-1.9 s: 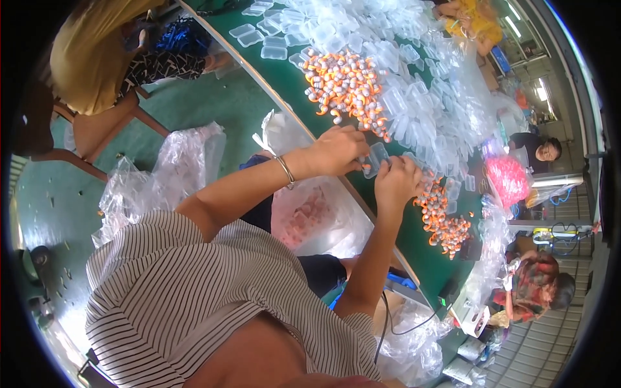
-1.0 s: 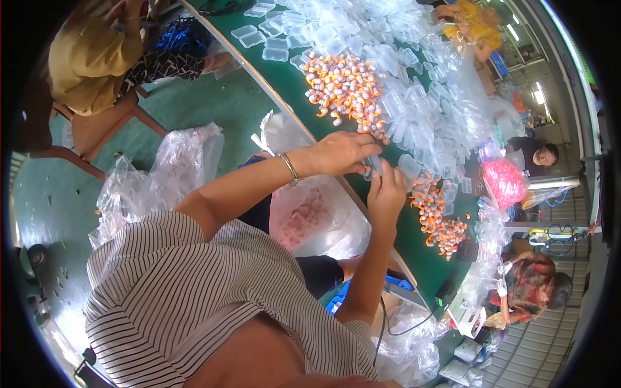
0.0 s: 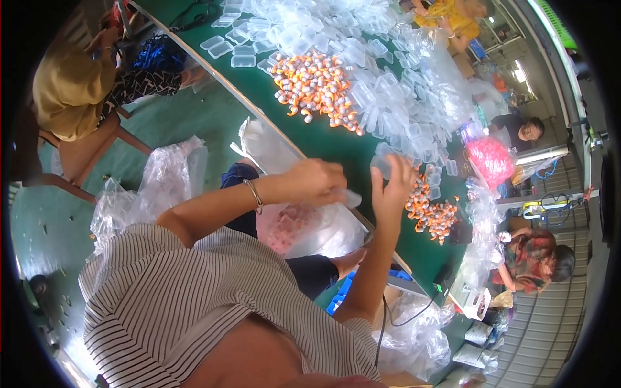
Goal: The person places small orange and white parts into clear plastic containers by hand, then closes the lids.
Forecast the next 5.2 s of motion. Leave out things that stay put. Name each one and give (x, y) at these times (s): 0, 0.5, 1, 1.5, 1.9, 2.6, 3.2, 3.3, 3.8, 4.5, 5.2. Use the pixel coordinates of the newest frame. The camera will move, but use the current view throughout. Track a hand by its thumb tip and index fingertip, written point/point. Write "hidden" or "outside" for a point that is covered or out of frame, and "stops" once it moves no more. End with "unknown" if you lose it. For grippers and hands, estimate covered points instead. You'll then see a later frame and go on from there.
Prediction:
clear plastic hinged container: hidden hidden hidden (405, 159) (355, 179) (355, 179) (354, 178) (355, 179) (358, 186) hidden hidden
clear plastic hinged container: hidden hidden hidden hidden hidden hidden hidden hidden hidden (406, 173) (351, 178)
left hand: (340, 202)/(338, 188) (353, 151)/(356, 142) (354, 140)/(355, 136) (347, 156)/(348, 153) (337, 154)/(339, 154) (345, 177)/(349, 174) (338, 192)/(350, 174) (338, 191)/(350, 174) (350, 189)/(353, 173) (334, 133)/(337, 123) (337, 141)/(338, 136)
right hand: (371, 170)/(387, 155) (378, 173)/(392, 148) (380, 167)/(391, 150) (414, 161)/(417, 151) (392, 169)/(396, 164) (369, 192)/(367, 185) (368, 176)/(371, 167) (365, 177)/(369, 166) (356, 193)/(363, 180) (402, 182)/(404, 178) (394, 178)/(398, 175)

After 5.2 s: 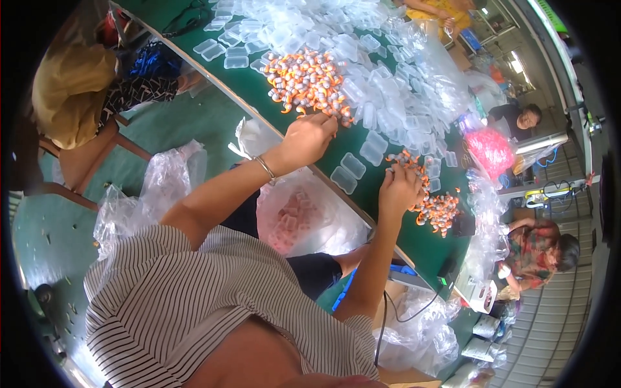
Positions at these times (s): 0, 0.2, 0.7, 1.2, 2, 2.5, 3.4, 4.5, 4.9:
small orange and white part: hidden (337, 154) (337, 175) (338, 178) (345, 177) (342, 178) hidden hidden hidden
small orange and white part: hidden (386, 178) (357, 177) (364, 176) hidden hidden hidden hidden hidden
left hand: (332, 136)/(333, 131) (332, 153)/(335, 149) (339, 175)/(342, 173) (337, 186)/(347, 165) (334, 186)/(345, 166) (331, 184)/(344, 164) (338, 182)/(334, 172) (341, 166)/(343, 161) (338, 164)/(338, 159)
right hand: (392, 171)/(396, 167) (384, 175)/(387, 171) (360, 185)/(362, 178) (387, 173)/(391, 165) (361, 179)/(364, 172) (356, 167)/(361, 157) (346, 179)/(349, 171) (397, 148)/(404, 140) (373, 169)/(374, 168)

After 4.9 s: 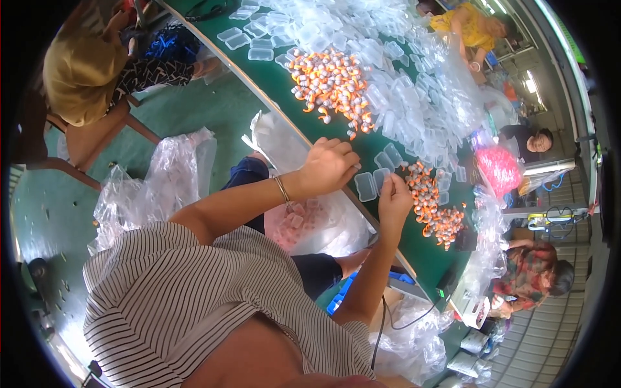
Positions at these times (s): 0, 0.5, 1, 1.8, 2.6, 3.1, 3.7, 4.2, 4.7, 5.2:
clear plastic hinged container: (388, 158) (388, 158) (388, 158) (388, 158) (388, 158) (375, 169) (374, 170) (378, 168) (378, 169) (377, 179)
clear plastic hinged container: (373, 183) (370, 184) (370, 184) (375, 184) (363, 197) hidden hidden hidden hidden hidden
left hand: (354, 169)/(354, 164) (356, 150)/(362, 145) (359, 154)/(362, 150) (358, 193)/(370, 175) (359, 200)/(352, 189) (322, 120)/(327, 113) (334, 137)/(340, 133) (369, 170)/(369, 164) (366, 181)/(372, 166) (369, 182)/(379, 165)
right hand: (387, 178)/(387, 176) (381, 176)/(383, 172) (372, 191)/(376, 188) (380, 188)/(392, 182) (368, 192)/(368, 183) (381, 179)/(382, 174) (403, 174)/(403, 166) (380, 176)/(385, 174) (386, 170)/(393, 164) (376, 186)/(384, 172)

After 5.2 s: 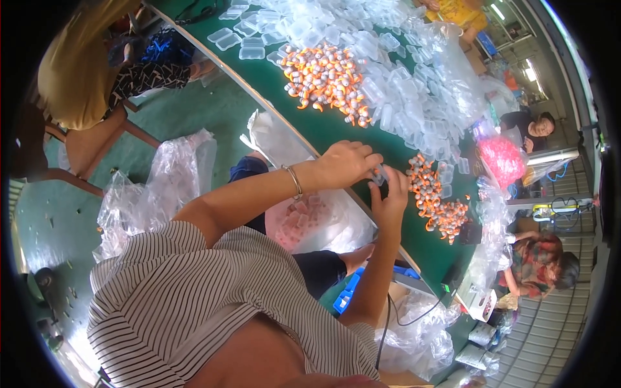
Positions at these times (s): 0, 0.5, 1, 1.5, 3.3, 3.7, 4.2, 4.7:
clear plastic hinged container: hidden hidden (395, 120) (394, 161) (380, 166) stops
left hand: (369, 177)/(379, 160) (368, 167)/(361, 159) (357, 205)/(358, 192) (347, 122)/(355, 115) (363, 177)/(374, 170) (362, 178)/(373, 174) (364, 181)/(374, 178) (365, 180)/(381, 168)
right hand: (376, 181)/(384, 167) (369, 171)/(372, 165) (388, 126)/(400, 122) (398, 170)/(404, 164) (374, 177)/(380, 173) (377, 187)/(380, 179) (377, 188)/(380, 182) (385, 169)/(392, 159)

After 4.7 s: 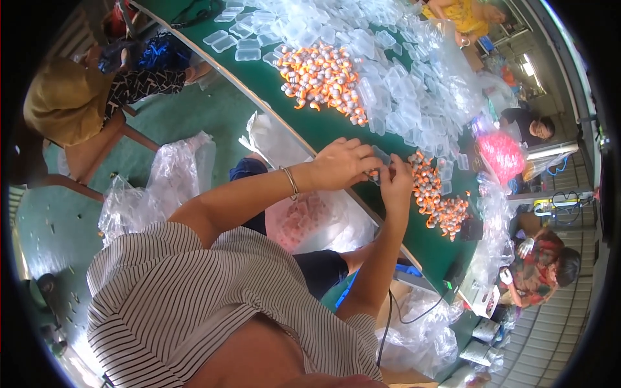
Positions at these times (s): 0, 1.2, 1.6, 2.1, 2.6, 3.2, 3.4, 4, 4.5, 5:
clear plastic hinged container: (379, 164) (384, 175) (382, 174) (377, 174) (376, 179) (338, 208) hidden hidden hidden hidden
clear plastic hinged container: hidden hidden hidden hidden hidden (373, 120) (383, 123) (371, 175) stops
left hand: (364, 178)/(379, 166) (370, 182)/(384, 162) (368, 180)/(381, 161) (364, 180)/(378, 160) (369, 183)/(370, 169) (335, 216)/(336, 205) (349, 150)/(349, 140) (356, 123)/(356, 118) (366, 178)/(369, 173) (360, 188)/(370, 170)
right hand: (384, 167)/(391, 157) (379, 181)/(390, 168) (377, 184)/(387, 165) (373, 183)/(387, 165) (376, 183)/(379, 173) (367, 124)/(377, 117) (382, 135)/(388, 132) (406, 178)/(411, 174) (382, 184)/(387, 182) (388, 169)/(396, 163)

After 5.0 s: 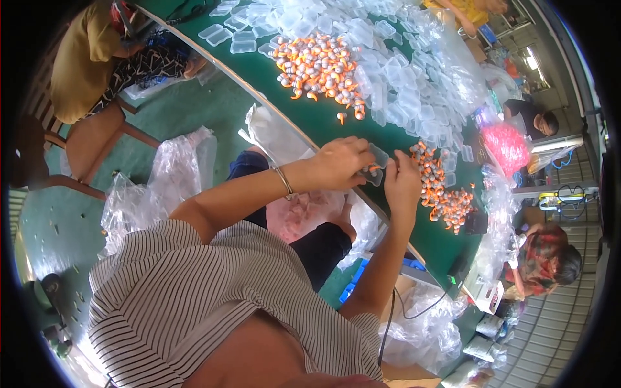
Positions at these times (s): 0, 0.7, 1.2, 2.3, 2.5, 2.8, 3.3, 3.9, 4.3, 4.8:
clear plastic hinged container: (375, 165) (371, 178) hidden hidden hidden hidden hidden hidden hidden hidden
clear plastic hinged container: hidden hidden (383, 101) (373, 163) (373, 163) (373, 163) (376, 159) (376, 169) (377, 173) (348, 195)
small orange and white part: hidden hidden hidden (363, 152) (365, 166) (377, 165) (375, 166) (369, 171) hidden hidden
left hand: (360, 180)/(371, 161) (362, 178)/(360, 167) (347, 150)/(348, 138) (356, 150)/(360, 146) (363, 167)/(365, 162) (372, 167)/(373, 162) (376, 173)/(377, 158) (361, 177)/(376, 155) (370, 176)/(370, 162) (344, 196)/(341, 183)
right hand: (389, 160)/(397, 154) (364, 178)/(370, 170) (381, 117)/(388, 113) (402, 169)/(406, 167) (401, 169)/(405, 170) (392, 170)/(398, 174) (388, 166)/(390, 164) (385, 163)/(392, 154) (374, 177)/(379, 165) (401, 126)/(407, 118)

